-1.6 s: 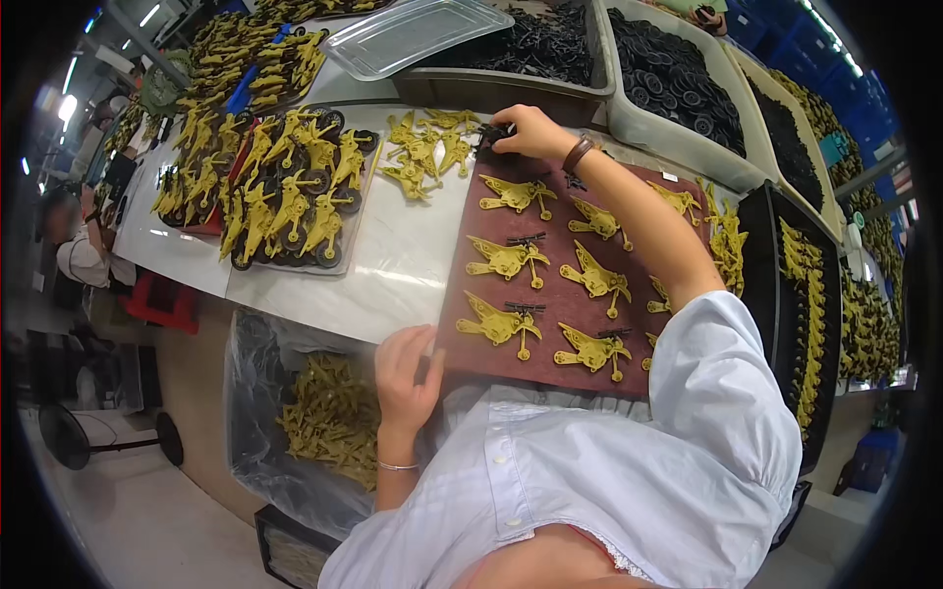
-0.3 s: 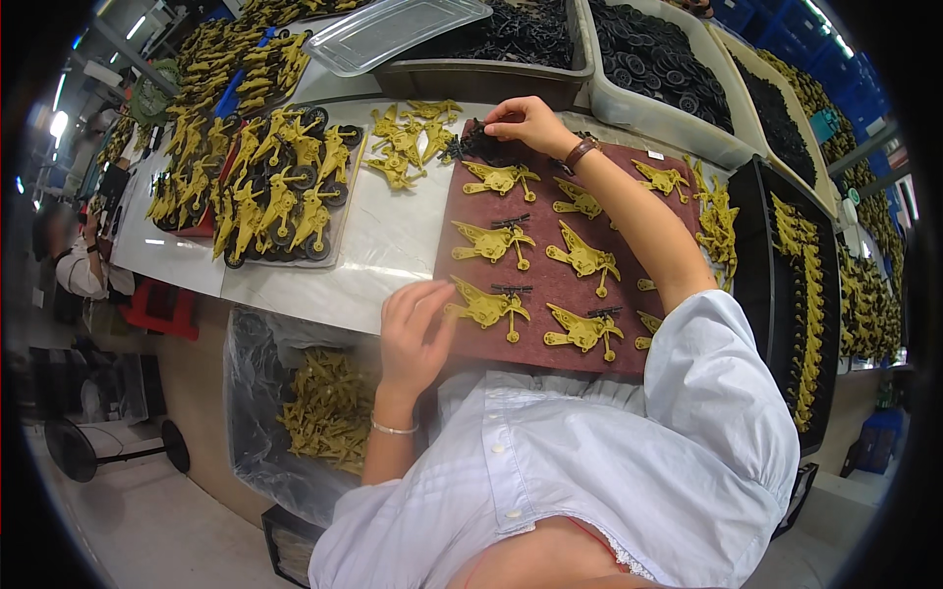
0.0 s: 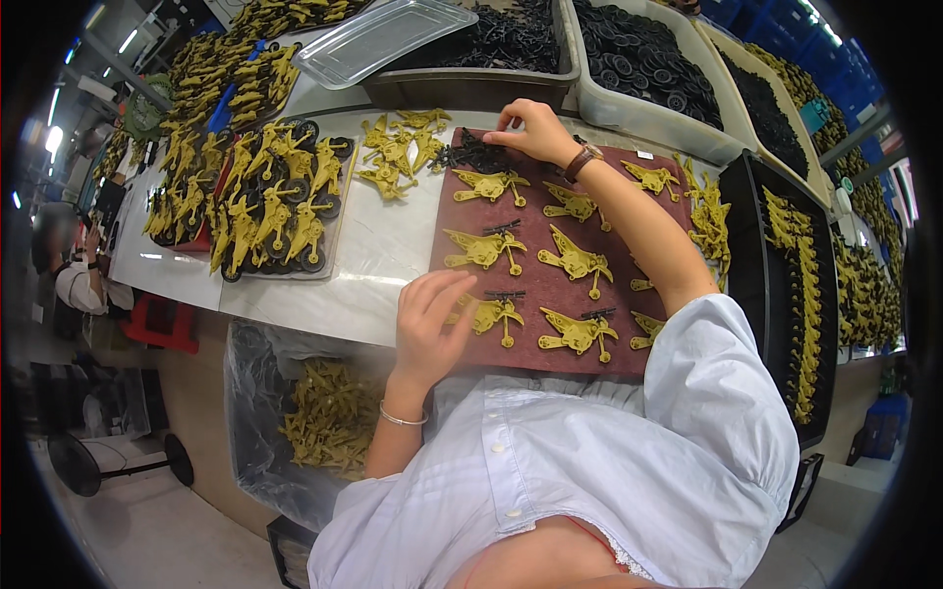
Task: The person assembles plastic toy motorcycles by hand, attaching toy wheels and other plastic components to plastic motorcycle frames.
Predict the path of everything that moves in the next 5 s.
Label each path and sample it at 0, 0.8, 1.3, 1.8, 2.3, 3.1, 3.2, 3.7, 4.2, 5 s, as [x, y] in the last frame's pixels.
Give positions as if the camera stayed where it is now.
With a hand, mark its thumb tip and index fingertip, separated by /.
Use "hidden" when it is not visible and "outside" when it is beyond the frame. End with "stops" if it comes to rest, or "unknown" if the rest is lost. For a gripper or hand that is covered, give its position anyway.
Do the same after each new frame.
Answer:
black toy handlebar: [476, 135] [509, 149] [586, 189] stops
left hand: [471, 306]/[470, 282] [496, 295]/[500, 272] [591, 259]/[586, 210] [595, 261]/[578, 210] [597, 283]/[578, 211] stops
right hand: [490, 141]/[499, 128] [513, 145]/[527, 151] [594, 187]/[597, 187] [590, 195]/[597, 189] [592, 193]/[591, 190] [588, 181]/[585, 169] [589, 181]/[583, 170] [594, 178]/[591, 171] [590, 172]/[584, 159] [595, 191]/[592, 183]

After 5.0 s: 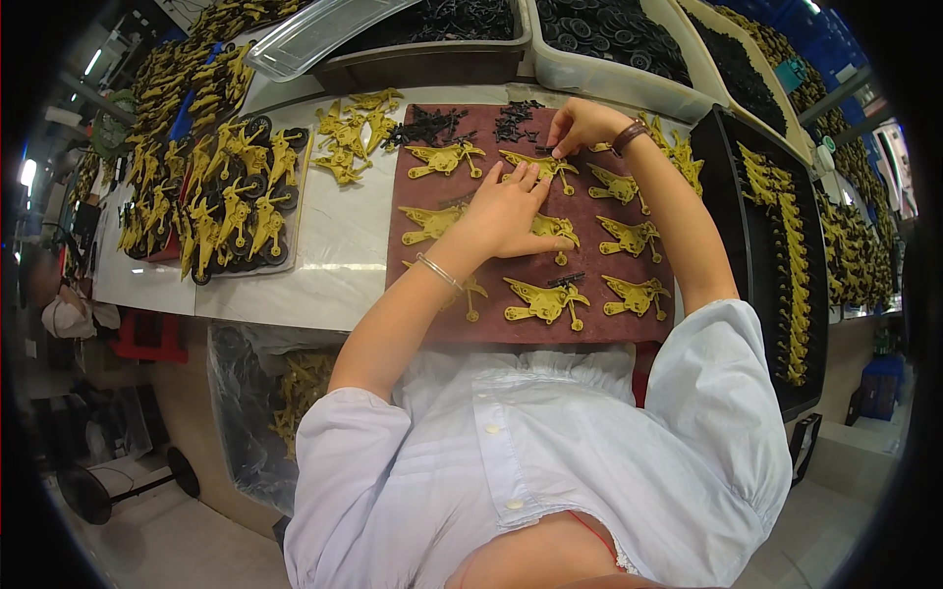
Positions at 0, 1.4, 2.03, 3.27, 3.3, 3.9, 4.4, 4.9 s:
black toy handlebar: hidden hidden [442, 125] [560, 212] stops
right hand: [557, 156]/[554, 148] [559, 157]/[558, 152] [446, 128]/[466, 117] [566, 222]/[563, 207] [566, 223]/[563, 208] [570, 226]/[575, 214] [457, 121]/[458, 110] [464, 110]/[468, 106]

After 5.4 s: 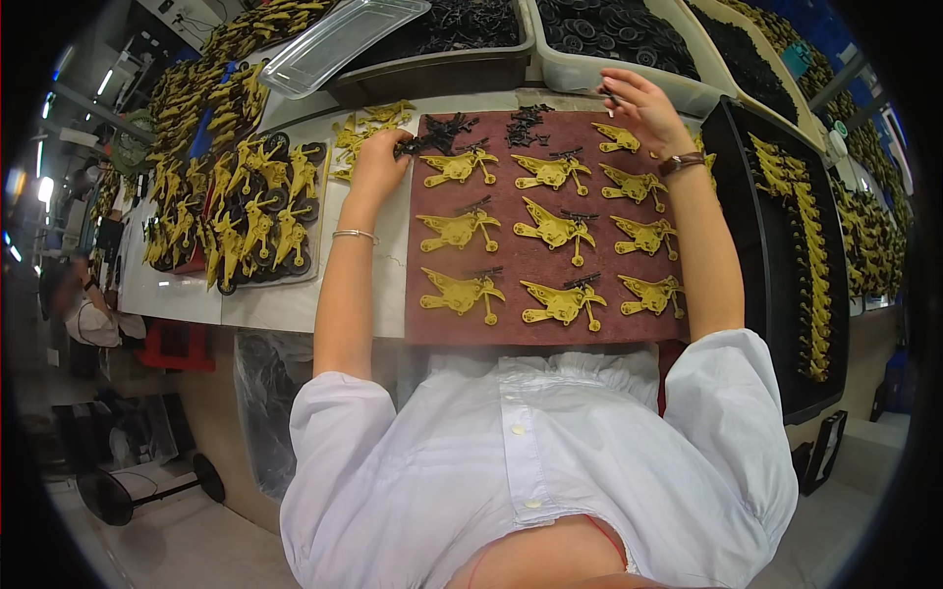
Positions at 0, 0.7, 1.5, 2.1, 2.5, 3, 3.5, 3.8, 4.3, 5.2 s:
black toy handlebar: [610, 97] hidden hidden hidden hidden hidden [652, 160] [648, 152] [644, 167] [644, 171]
black toy handlebar: [405, 147] [495, 103] [632, 112] stops
yellow toy motorcycle frame: [620, 138] [620, 138] [627, 138] [638, 137] [638, 136] [643, 140] [632, 146] [625, 144] stops
left hand: [407, 156]/[408, 141] [497, 109]/[493, 109] [623, 118]/[623, 112] [625, 126]/[626, 122] [621, 135]/[628, 135] [630, 133]/[637, 123] [615, 155]/[612, 141] [596, 149]/[596, 141] [604, 147]/[606, 135] [616, 199]/[624, 171]
right hand: [610, 85]/[602, 76] [638, 135]/[632, 131] [634, 161]/[620, 148] [630, 163]/[620, 158] [631, 165]/[625, 164] [635, 161]/[626, 146] [655, 165]/[650, 161] [647, 168]/[649, 162] [646, 171]/[647, 163] [647, 201]/[648, 179]

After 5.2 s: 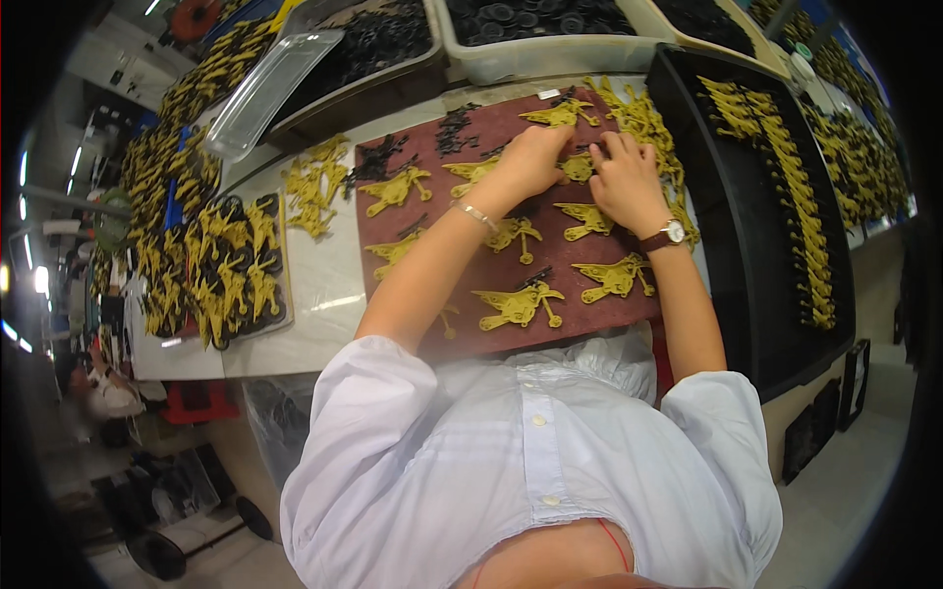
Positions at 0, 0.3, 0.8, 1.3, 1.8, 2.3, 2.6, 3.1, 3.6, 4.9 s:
black toy handlebar: hidden hidden [360, 170] [351, 165] [346, 185] [348, 179] [398, 191] [563, 243] [621, 247] [611, 198]
black toy handlebar: hidden hidden hidden hidden hidden hidden hidden [532, 252] [611, 265] hidden
left hand: [565, 183]/[567, 151] [565, 179]/[566, 145] [360, 184]/[362, 162] [352, 173]/[351, 161] [352, 189]/[338, 188] [356, 190]/[337, 192] [326, 177]/[323, 183] [549, 253]/[555, 250] [376, 144]/[381, 122] [583, 233]/[593, 212]
right hand: [598, 177]/[596, 153] [591, 164]/[594, 146] [597, 158]/[598, 147] [614, 181]/[613, 170] [617, 196]/[612, 188] [632, 212]/[628, 201] [654, 223]/[648, 213] [559, 263]/[554, 240] [626, 251]/[621, 242] [621, 198]/[619, 185]

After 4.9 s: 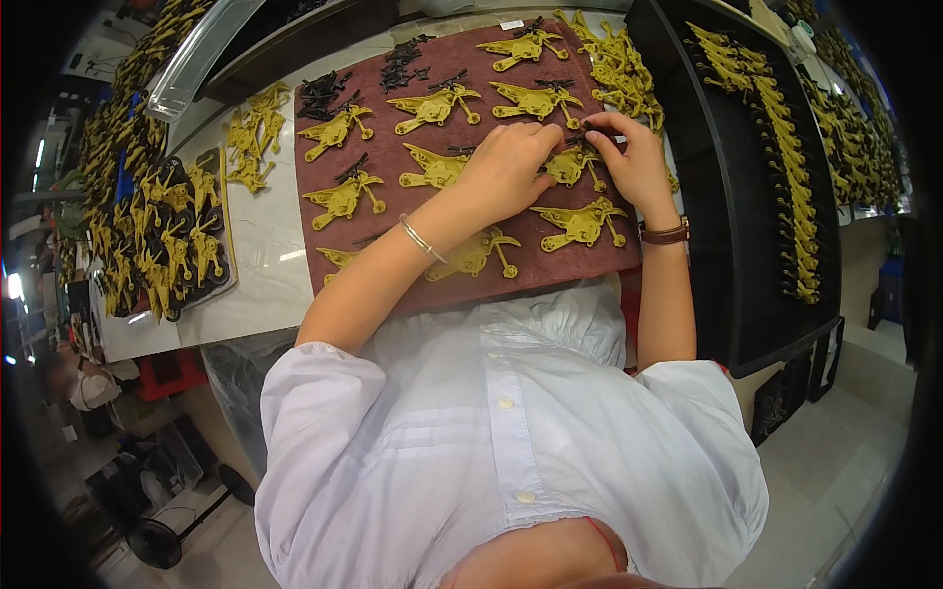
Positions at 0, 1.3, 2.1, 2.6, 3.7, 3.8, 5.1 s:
black toy handlebar: hidden hidden [619, 171] [599, 191] [605, 191] [604, 192] [566, 206]
left hand: [546, 173]/[557, 150] [555, 174]/[574, 152] [543, 176]/[577, 145] [569, 208]/[584, 177] [572, 223]/[571, 207] [573, 221]/[571, 207] [277, 260]/[267, 242]
right hand: [591, 136]/[589, 122] [589, 129]/[585, 117] [625, 177]/[624, 158] [603, 191]/[597, 184] [602, 199]/[611, 176] [601, 199]/[615, 176] outside

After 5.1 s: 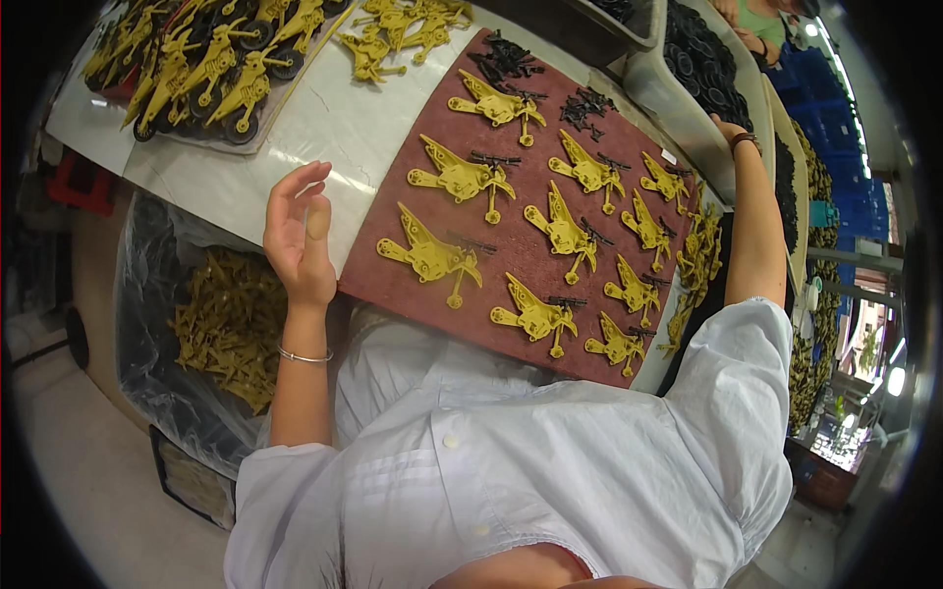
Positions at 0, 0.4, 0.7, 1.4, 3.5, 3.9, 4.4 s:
black toy wheel: hidden hidden [690, 98] [468, 191] [370, 260] stops
black toy wheel: hidden hidden [690, 98] [517, 202] [445, 302] stops
black toy wheel: hidden hidden [690, 98] [477, 191] [357, 191] [382, 178] [388, 180]
black toy wheel: hidden hidden [690, 98] [463, 193] [329, 200] [346, 177] [345, 170]
bunch of black toy wheels: hidden hidden [690, 98] [519, 205] [465, 291] [483, 220] [477, 227]
left hand: [322, 197]/[314, 166] [305, 219]/[299, 192] [299, 221]/[293, 198] [434, 146]/[470, 136] [344, 209]/[346, 163] [380, 175]/[381, 153] [384, 176]/[378, 157]
right hand: [697, 128]/[701, 116] [662, 119]/[658, 109] [683, 76]/[683, 76] [487, 216]/[479, 172] [454, 303]/[460, 273] [485, 220]/[485, 200] [483, 226]/[484, 211]

